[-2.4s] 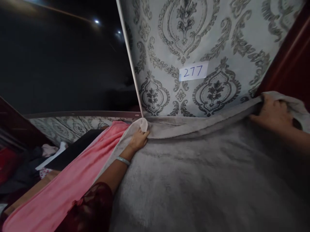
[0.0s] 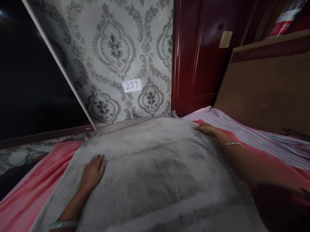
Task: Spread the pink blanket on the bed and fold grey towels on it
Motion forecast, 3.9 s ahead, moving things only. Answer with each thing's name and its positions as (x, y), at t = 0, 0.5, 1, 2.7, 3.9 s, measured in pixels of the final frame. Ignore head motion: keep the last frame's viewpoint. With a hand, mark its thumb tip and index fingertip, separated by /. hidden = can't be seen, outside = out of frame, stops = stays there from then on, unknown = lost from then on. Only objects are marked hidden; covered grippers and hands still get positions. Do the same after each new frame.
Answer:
pink fleece blanket: (262, 158) (262, 158) (262, 158) (251, 147) (219, 148)
left hand: (103, 162)/(103, 156) (103, 163)/(103, 157) (103, 164)/(102, 157) (138, 143)/(137, 138) (181, 137)/(182, 127)

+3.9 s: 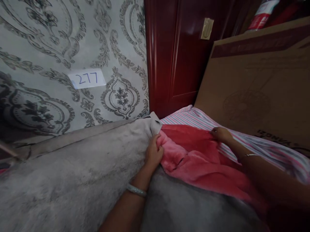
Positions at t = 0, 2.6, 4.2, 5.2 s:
grey towel: (109, 184) (109, 184) (109, 184) (113, 173)
pink fleece blanket: (201, 158) (202, 156) (215, 158) (214, 149)
left hand: (160, 148)/(161, 135) (162, 145)/(163, 136) (163, 143)/(163, 135) (168, 146)/(166, 134)
right hand: (211, 130)/(211, 132) (197, 125)/(202, 130) (271, 168)/(262, 166) unknown

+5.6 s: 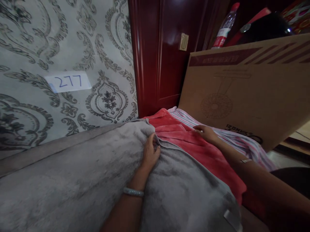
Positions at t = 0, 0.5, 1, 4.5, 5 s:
grey towel: (107, 179) (106, 184) (104, 187) hidden (97, 194)
pink fleece blanket: (196, 143) (195, 141) (199, 152) (173, 132) (178, 133)
left hand: (158, 147)/(155, 133) (153, 139)/(146, 134) (152, 146)/(147, 133) unknown
right hand: (196, 131)/(193, 131) (173, 135)/(171, 134) (173, 139)/(176, 146) (164, 114)/(163, 112) (142, 167)/(136, 172)

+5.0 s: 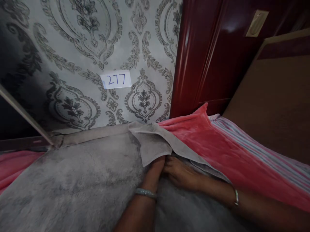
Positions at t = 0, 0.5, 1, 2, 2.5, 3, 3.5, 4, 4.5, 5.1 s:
grey towel: (121, 180) (129, 177) stops
pink fleece blanket: (225, 151) (233, 156) (249, 170) stops
right hand: (167, 176)/(160, 179) (195, 127)/(194, 124) (223, 148)/(220, 141) (302, 209)/(292, 190) (305, 212)/(295, 193) (286, 226)/(271, 199) outside unknown

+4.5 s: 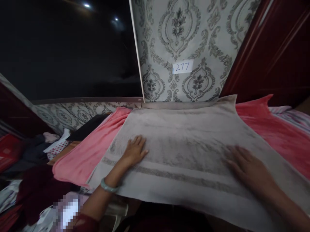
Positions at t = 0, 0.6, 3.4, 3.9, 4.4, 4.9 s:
left hand: (147, 149)/(145, 139) (166, 134)/(164, 127) (106, 155)/(103, 156) (106, 154)/(103, 156) (105, 151)/(104, 152) (169, 145)/(169, 135)
right hand: (221, 156)/(218, 145) (189, 135)/(188, 129) unknown

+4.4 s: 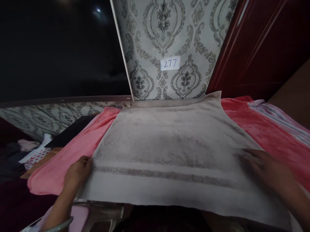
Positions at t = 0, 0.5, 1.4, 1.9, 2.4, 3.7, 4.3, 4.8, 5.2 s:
left hand: (91, 157)/(90, 158) (160, 144)/(160, 133) (156, 140)/(154, 132) (126, 134)/(125, 129) (118, 133)/(119, 131) (119, 131)/(119, 128) (166, 129)/(167, 124) (123, 121)/(122, 117) (131, 121)/(127, 120)
right hand: (236, 154)/(233, 149) (166, 147)/(163, 136) (222, 130)/(225, 126) unknown

